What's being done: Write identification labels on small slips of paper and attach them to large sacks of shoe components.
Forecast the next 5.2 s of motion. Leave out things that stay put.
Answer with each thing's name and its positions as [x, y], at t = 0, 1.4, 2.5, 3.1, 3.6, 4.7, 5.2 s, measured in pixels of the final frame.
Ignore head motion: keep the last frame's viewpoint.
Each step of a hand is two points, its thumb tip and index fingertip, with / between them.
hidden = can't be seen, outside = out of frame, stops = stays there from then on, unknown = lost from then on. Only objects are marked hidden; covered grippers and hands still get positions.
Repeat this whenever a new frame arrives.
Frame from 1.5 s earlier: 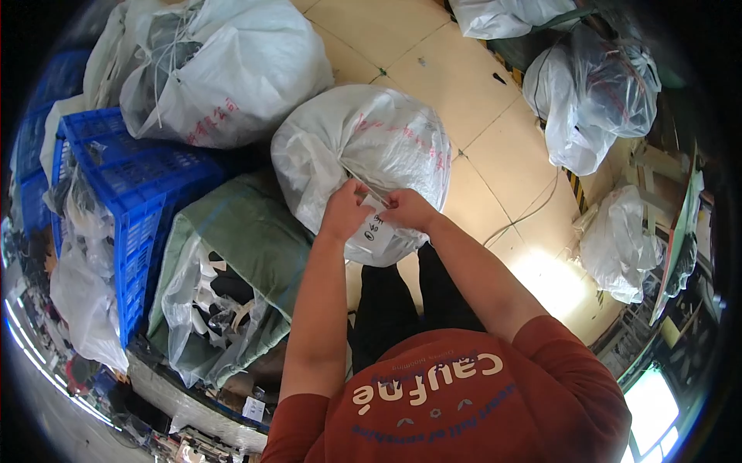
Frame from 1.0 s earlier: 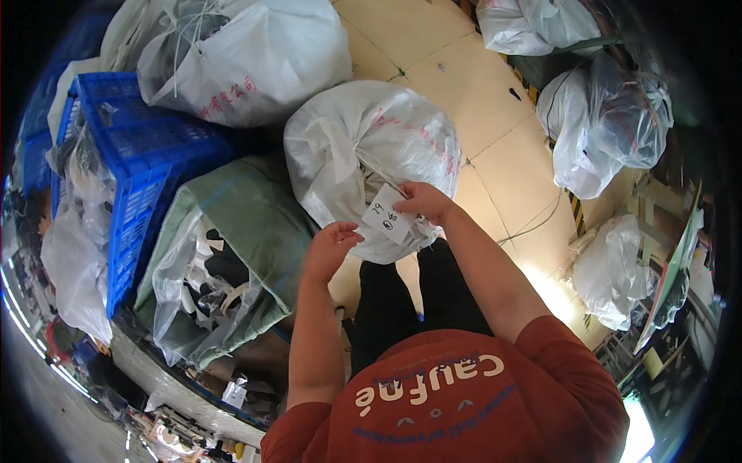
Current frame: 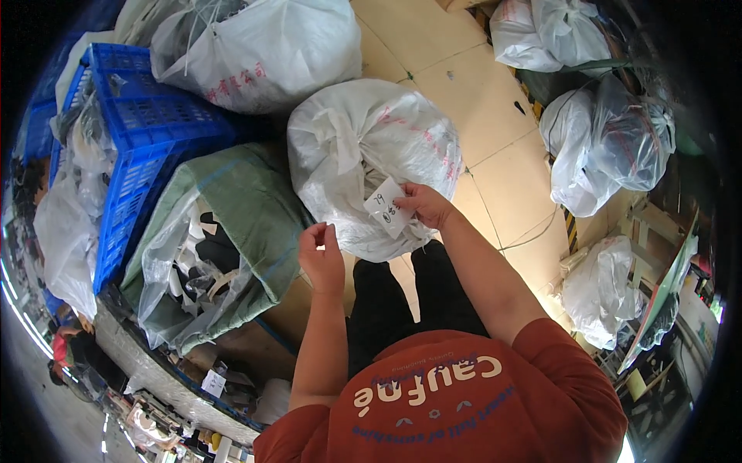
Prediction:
white handwritten paper label: [388, 207] [371, 210] [379, 208] [384, 200] [384, 195] [374, 199] [371, 215]
left hand: [333, 231]/[325, 224] [347, 231]/[339, 227] [353, 237]/[344, 236] [375, 246]/[373, 241] [377, 244]/[356, 217] [387, 248]/[369, 216] [376, 244]/[357, 219]
right hand: [393, 201]/[389, 196] [390, 205]/[395, 198] [403, 197]/[408, 195] [406, 192]/[412, 190] [410, 187]/[419, 185] [390, 185]/[405, 148] [427, 204]/[434, 195]

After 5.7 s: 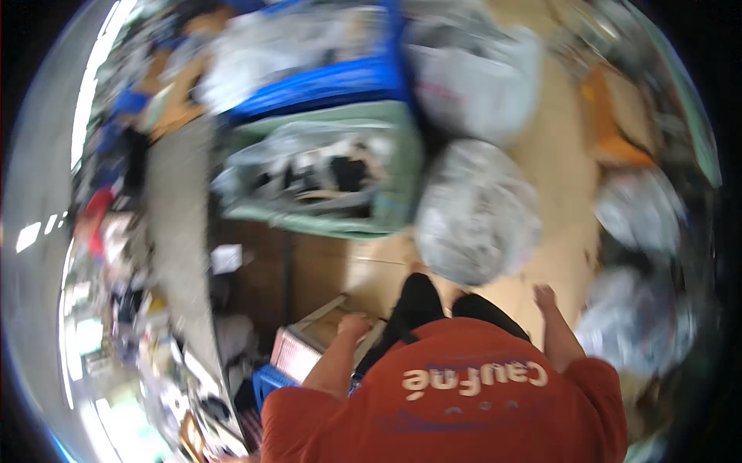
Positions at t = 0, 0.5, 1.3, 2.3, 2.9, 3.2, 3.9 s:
white handwritten paper label: [226, 258] [226, 258] [274, 258] [565, 248] [590, 189] [562, 138] [463, 95]
left hand: [356, 335]/[349, 332] [238, 296]/[243, 299] [260, 247]/[263, 248] [571, 241]/[572, 225] [597, 174]/[591, 171] [565, 126]/[559, 128] [454, 87]/[451, 91]
right hand: [510, 286]/[512, 291] [496, 240]/[497, 242] [450, 271]/[454, 267] [609, 233]/[603, 229] [621, 162]/[620, 161] [591, 110]/[590, 110] [475, 56]/[476, 57]

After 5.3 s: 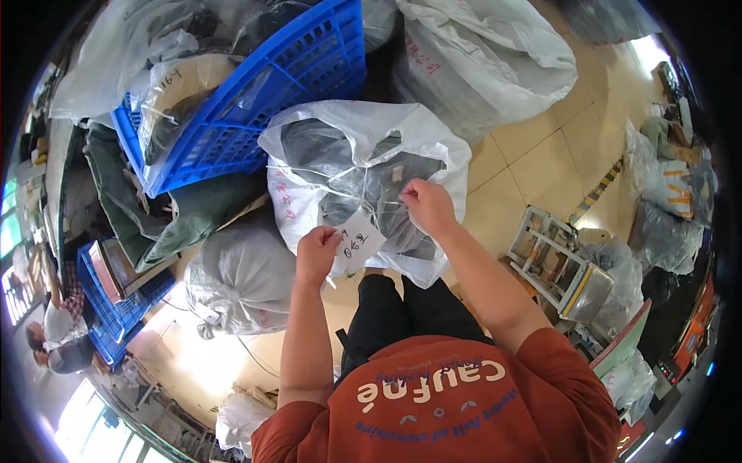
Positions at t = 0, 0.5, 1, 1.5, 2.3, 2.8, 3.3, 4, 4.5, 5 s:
white handwritten paper label: [358, 240] [374, 242] [386, 236] [370, 232] [372, 236] [392, 242] [387, 242] [391, 242] [385, 247] [387, 247]
left hand: [340, 239]/[338, 238] [355, 244]/[352, 245] [375, 242]/[366, 230] [414, 247]/[401, 216] [411, 254]/[401, 225] [382, 214]/[368, 207] [382, 216]/[374, 218] [388, 223]/[385, 221] [386, 225]/[385, 218] [386, 230]/[384, 217]
right hand: [402, 199]/[408, 197] [404, 189]/[409, 189] [406, 185]/[411, 182] [408, 181]/[417, 176] [402, 212]/[405, 202] [411, 210]/[415, 194] [412, 211]/[412, 203] [418, 213]/[416, 204] [413, 218]/[414, 210] [412, 219]/[415, 210]

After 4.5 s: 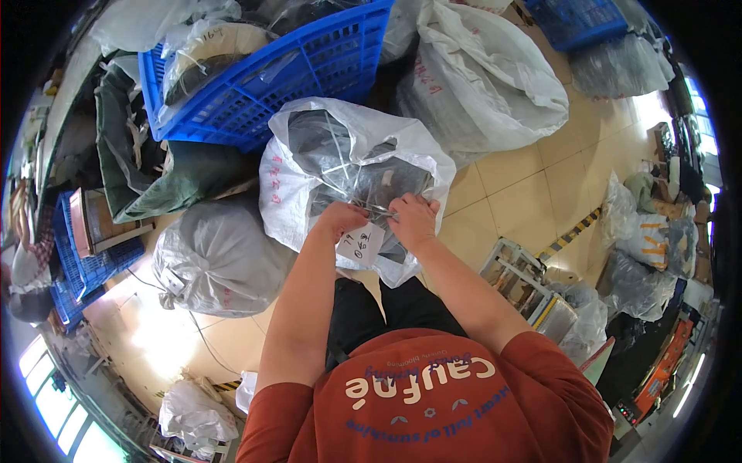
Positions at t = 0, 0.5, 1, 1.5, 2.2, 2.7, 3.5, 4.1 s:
white handwritten paper label: [361, 243] [362, 245] [366, 245] [373, 244] [378, 244] [368, 248] [359, 251] [364, 255]
left hand: [366, 223]/[365, 217] [365, 228]/[365, 217] [370, 230]/[369, 214] [374, 227]/[374, 212] [377, 227]/[379, 210] [369, 233]/[370, 213] [363, 235]/[368, 216] [364, 242]/[360, 219]
right hand: [393, 220]/[394, 212] [391, 222]/[395, 214] [391, 223]/[400, 210] [397, 216]/[395, 205] [396, 211]/[391, 196] [393, 206]/[394, 201] [371, 226]/[375, 212] [370, 227]/[373, 219]

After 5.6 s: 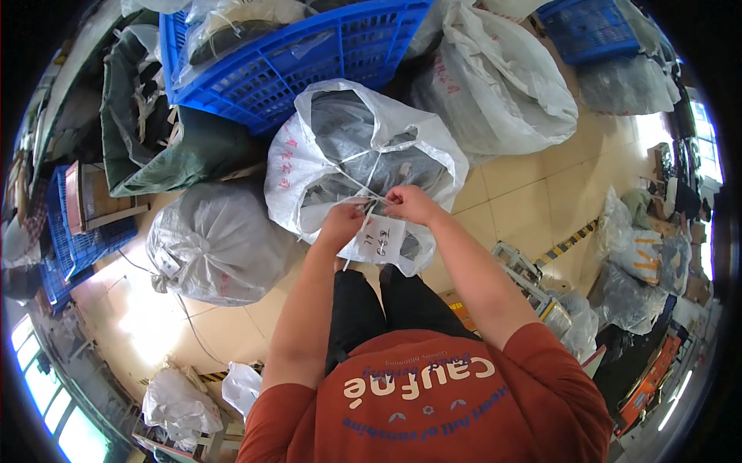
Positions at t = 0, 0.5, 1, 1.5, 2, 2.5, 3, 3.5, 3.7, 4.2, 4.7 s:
white handwritten paper label: [379, 238] [375, 231] [373, 226] [374, 224] [376, 224] [368, 213] [374, 224] [379, 211] stops
left hand: [369, 226]/[363, 218] [361, 241]/[361, 238] [359, 242]/[355, 229] [359, 235]/[356, 230] [362, 233]/[359, 230] [345, 214]/[339, 209] [354, 235]/[352, 236] [367, 219]/[365, 222] [370, 225]/[367, 226] [366, 242]/[353, 239] [378, 274]/[364, 255]
right hand: [384, 213]/[386, 207] [387, 249]/[394, 241] [384, 255]/[376, 248] [406, 219]/[406, 218] [401, 209]/[409, 205] [387, 199]/[393, 190] [391, 190]/[391, 190] [380, 195]/[394, 187] [383, 203]/[397, 188] [389, 199]/[402, 185] [397, 184]/[405, 181]

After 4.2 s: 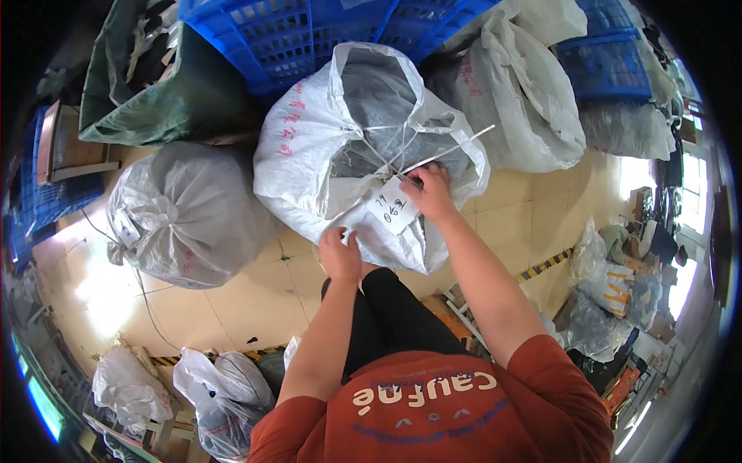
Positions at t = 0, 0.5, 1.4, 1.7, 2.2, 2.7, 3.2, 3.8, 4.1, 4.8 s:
white woven sack of dark parts, laced with string: [369, 156] [369, 156] [372, 159] [358, 160] [363, 162] [371, 161] [382, 160] [370, 171] [360, 181] [577, 285]
left hand: [359, 236]/[344, 230] [365, 273]/[352, 250] [299, 195]/[296, 187] [298, 216]/[295, 208] [227, 280]/[224, 279] [160, 215]/[150, 205] [155, 239]/[153, 227] [327, 67]/[311, 59] [313, 109]/[309, 107] [672, 208]/[671, 204]
right hand: [395, 192]/[410, 180] [409, 177]/[416, 175] [389, 165]/[392, 175] [363, 165]/[370, 180] [454, 188]/[458, 188] [445, 241]/[426, 237] [436, 258]/[429, 255] [388, 268]/[380, 271] [388, 286]/[374, 294] [523, 367]/[522, 359]

